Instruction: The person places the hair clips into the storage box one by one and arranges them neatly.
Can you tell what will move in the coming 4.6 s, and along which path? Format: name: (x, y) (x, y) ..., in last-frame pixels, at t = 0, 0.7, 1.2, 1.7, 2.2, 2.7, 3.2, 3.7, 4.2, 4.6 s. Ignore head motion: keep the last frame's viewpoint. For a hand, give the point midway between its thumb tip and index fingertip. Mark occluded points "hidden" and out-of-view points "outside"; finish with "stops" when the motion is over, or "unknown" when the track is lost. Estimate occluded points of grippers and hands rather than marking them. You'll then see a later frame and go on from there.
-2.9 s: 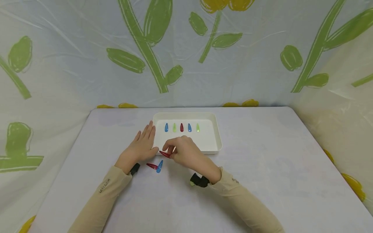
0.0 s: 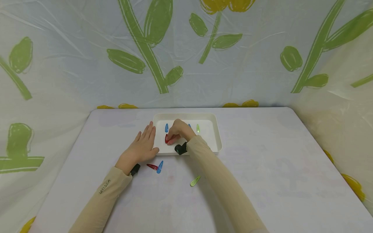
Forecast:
right hand: (167, 140) (167, 140) (167, 140) (170, 138) (170, 134) (165, 136) (164, 144) (181, 160) (209, 170) (211, 174)

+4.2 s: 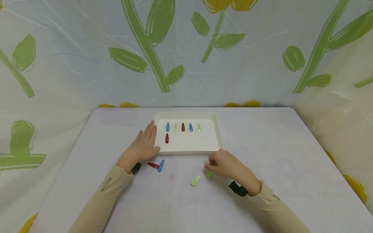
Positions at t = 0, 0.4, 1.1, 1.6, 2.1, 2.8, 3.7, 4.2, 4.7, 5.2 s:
green hair clip: (210, 174) (209, 175) (209, 173) hidden hidden hidden (190, 148) (183, 135) (179, 128) (175, 131)
right hand: (210, 170) (212, 174) (216, 175) (213, 177) (210, 177) (214, 171) (194, 149) (186, 138) (180, 128) (176, 130)

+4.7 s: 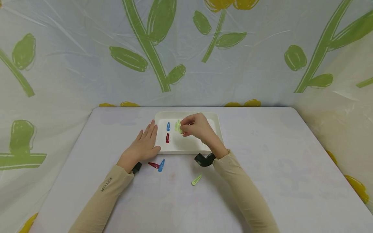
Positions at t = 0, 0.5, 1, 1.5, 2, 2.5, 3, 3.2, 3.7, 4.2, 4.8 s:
green hair clip: (180, 127) (176, 130) (175, 136) stops
right hand: (180, 127) (176, 129) (177, 135) (178, 137) (178, 138) (178, 139) (178, 138) (177, 136) (176, 133) (171, 132) (163, 153)

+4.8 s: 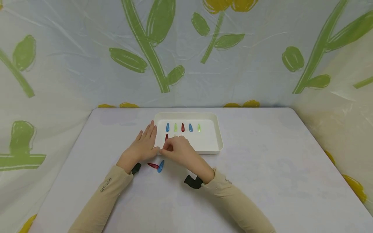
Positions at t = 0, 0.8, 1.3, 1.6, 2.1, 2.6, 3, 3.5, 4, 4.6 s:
blue hair clip: (161, 166) (159, 169) (163, 167) (166, 167) (166, 168) (166, 168) (166, 167) (167, 162) (168, 159) (170, 153)
right hand: (162, 153) (161, 169) (164, 171) (168, 171) (167, 173) (167, 173) (167, 171) (168, 167) (170, 163) (171, 157)

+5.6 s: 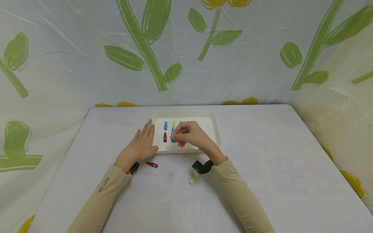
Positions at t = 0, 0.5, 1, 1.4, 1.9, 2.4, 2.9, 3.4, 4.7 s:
blue hair clip: (173, 135) (177, 128) (180, 126) (181, 127) (181, 133) (182, 136) stops
right hand: (173, 139) (178, 130) (181, 127) (181, 129) (183, 134) (183, 136) (183, 138) (184, 138) (186, 136)

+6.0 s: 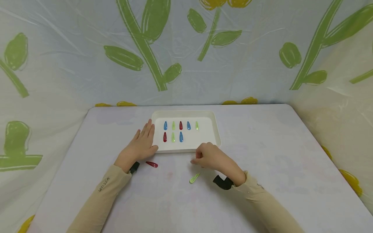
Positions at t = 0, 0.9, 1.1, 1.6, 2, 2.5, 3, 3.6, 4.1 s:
right hand: (196, 165) (198, 180) (198, 179) (197, 178) (196, 176) (195, 173) (193, 171) (193, 166) (192, 157)

